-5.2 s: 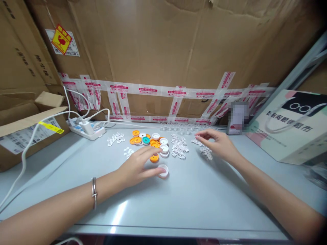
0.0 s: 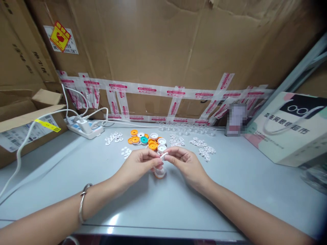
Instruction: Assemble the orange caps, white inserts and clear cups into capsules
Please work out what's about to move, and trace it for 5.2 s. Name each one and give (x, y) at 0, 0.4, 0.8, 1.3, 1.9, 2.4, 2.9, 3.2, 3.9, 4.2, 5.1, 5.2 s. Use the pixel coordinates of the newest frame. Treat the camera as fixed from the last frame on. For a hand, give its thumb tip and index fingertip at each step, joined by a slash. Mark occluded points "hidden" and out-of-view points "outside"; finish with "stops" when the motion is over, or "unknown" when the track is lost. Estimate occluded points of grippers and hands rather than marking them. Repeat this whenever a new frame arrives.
white stemmed insert: (163, 157) (157, 155) (153, 151) (153, 150) (161, 157) (161, 157) (162, 160) (164, 159) (159, 168) stops
white lattice clip: (165, 155) (158, 153) (154, 149) (154, 148) hidden hidden hidden hidden hidden hidden hidden hidden
white lattice clip: hidden hidden (181, 136) (177, 137) (163, 157) (162, 157) (164, 159) (166, 158) (160, 166) (159, 168) hidden hidden
left hand: (164, 160)/(163, 161) (157, 160)/(155, 160) (151, 155)/(151, 153) (151, 154)/(149, 152) (150, 165)/(160, 160) (150, 165)/(159, 162) (153, 167)/(161, 163) (161, 180)/(160, 164) (161, 177)/(162, 169) (162, 178)/(161, 170) (159, 178)/(160, 170) (159, 178)/(159, 171)
right hand: (166, 157)/(166, 153) (178, 141)/(175, 139) (181, 139)/(180, 137) (176, 136)/(180, 138) (163, 155)/(158, 152) (164, 154)/(159, 153) (160, 159)/(160, 158) (166, 160)/(161, 157) (162, 167)/(158, 167) (162, 171)/(160, 172) (168, 140)/(167, 137) (166, 132)/(166, 131)

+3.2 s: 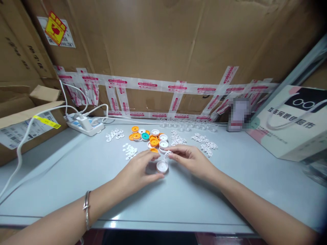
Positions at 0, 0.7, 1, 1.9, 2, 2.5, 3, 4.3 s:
white stemmed insert: (167, 154) (162, 164) (161, 164) (162, 165) (161, 165) (160, 167) (163, 154) (164, 154)
white lattice clip: (169, 153) (163, 162) (162, 163) hidden hidden hidden hidden hidden
clear plastic cup: (163, 124) (163, 124) (163, 124) (163, 124) (163, 124) (161, 122) (167, 144) (164, 151)
left hand: (163, 175)/(163, 160) (164, 172)/(164, 165) (165, 173)/(163, 166) (162, 173)/(162, 166) (161, 174)/(161, 166) (160, 175)/(159, 166) (165, 166)/(165, 156) (166, 165)/(170, 154)
right hand: (168, 156)/(163, 152) (165, 162)/(161, 163) (165, 166)/(162, 168) (170, 135)/(169, 132) (168, 128)/(168, 126) (160, 122)/(158, 119) (173, 145)/(168, 135) (171, 154)/(164, 148)

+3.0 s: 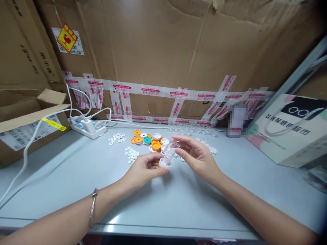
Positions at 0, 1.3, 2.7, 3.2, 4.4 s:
white stemmed insert: (167, 158) (168, 157) (168, 160) (169, 158) (162, 151)
clear plastic cup: (171, 148) (169, 154) (169, 160) (170, 157) (162, 149)
left hand: (169, 170)/(168, 160) (170, 169)/(173, 158) (171, 170)/(166, 161) (171, 166)/(170, 157) (166, 157)/(169, 151)
right hand: (177, 149)/(172, 140) (175, 158)/(168, 151) (169, 157)/(174, 157) (168, 159)/(175, 150) (168, 159)/(166, 158)

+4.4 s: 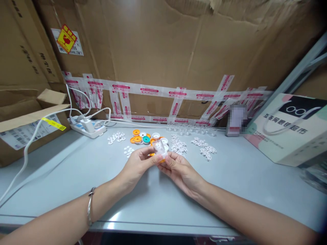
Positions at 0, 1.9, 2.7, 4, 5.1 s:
orange cap with white liner: (162, 157) hidden (246, 144) stops
clear plastic cup: (159, 147) hidden (249, 140) stops
orange cap: (137, 140) hidden (138, 139) (156, 164) (154, 163)
small white round plug: hidden hidden hidden (111, 139) (166, 170)
left hand: (163, 155)/(167, 149) (142, 142)/(144, 138) (140, 141)/(139, 138) (114, 136)/(115, 133) (160, 170)/(160, 165)

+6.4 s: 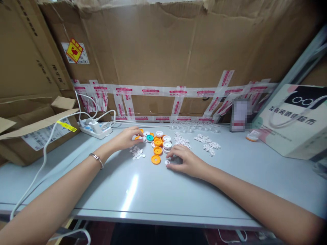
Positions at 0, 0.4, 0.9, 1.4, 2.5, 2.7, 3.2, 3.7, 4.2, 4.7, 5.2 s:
orange cap: (156, 160) (157, 159) (168, 161) (167, 162) (166, 157) (165, 157) (164, 158) (154, 161) (156, 160) (156, 160) (158, 158)
small white round plug: hidden hidden hidden hidden (121, 136) (122, 138) (133, 141) hidden hidden hidden (157, 157)
left hand: (145, 141)/(145, 141) (160, 165)/(156, 158) (169, 166)/(171, 161) (170, 167)/(171, 161) (118, 140)/(119, 143) (119, 144)/(120, 145) (130, 143)/(130, 146) (152, 157)/(154, 159) (153, 158)/(155, 160) (154, 159)/(155, 161) (152, 159)/(158, 159)
right hand: (168, 166)/(167, 160) (170, 168)/(170, 162) (172, 168)/(171, 159) (170, 166)/(169, 160) (166, 162)/(164, 154) (167, 162)/(164, 154) (165, 164)/(162, 156) (153, 167)/(152, 159) (155, 165)/(154, 158) (155, 164)/(154, 157) (158, 164)/(157, 154)

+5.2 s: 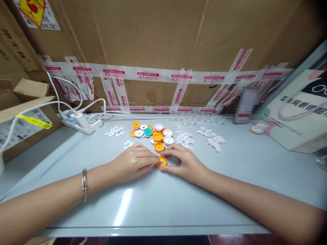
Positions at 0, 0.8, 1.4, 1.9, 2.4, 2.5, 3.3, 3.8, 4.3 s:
left hand: (153, 163)/(162, 163) (154, 162)/(165, 158) (153, 163)/(163, 160) (155, 164)/(162, 162) (139, 136)/(144, 135) (132, 134)/(134, 134) (129, 140)/(130, 141) (129, 139)/(132, 140) (153, 154)/(156, 157)
right hand: (162, 169)/(160, 156) (165, 162)/(160, 158) (165, 163)/(160, 160) (164, 163)/(161, 164) (164, 164)/(159, 160) (164, 165)/(160, 159) (162, 165)/(158, 156) (161, 166)/(156, 155) (160, 165)/(157, 151)

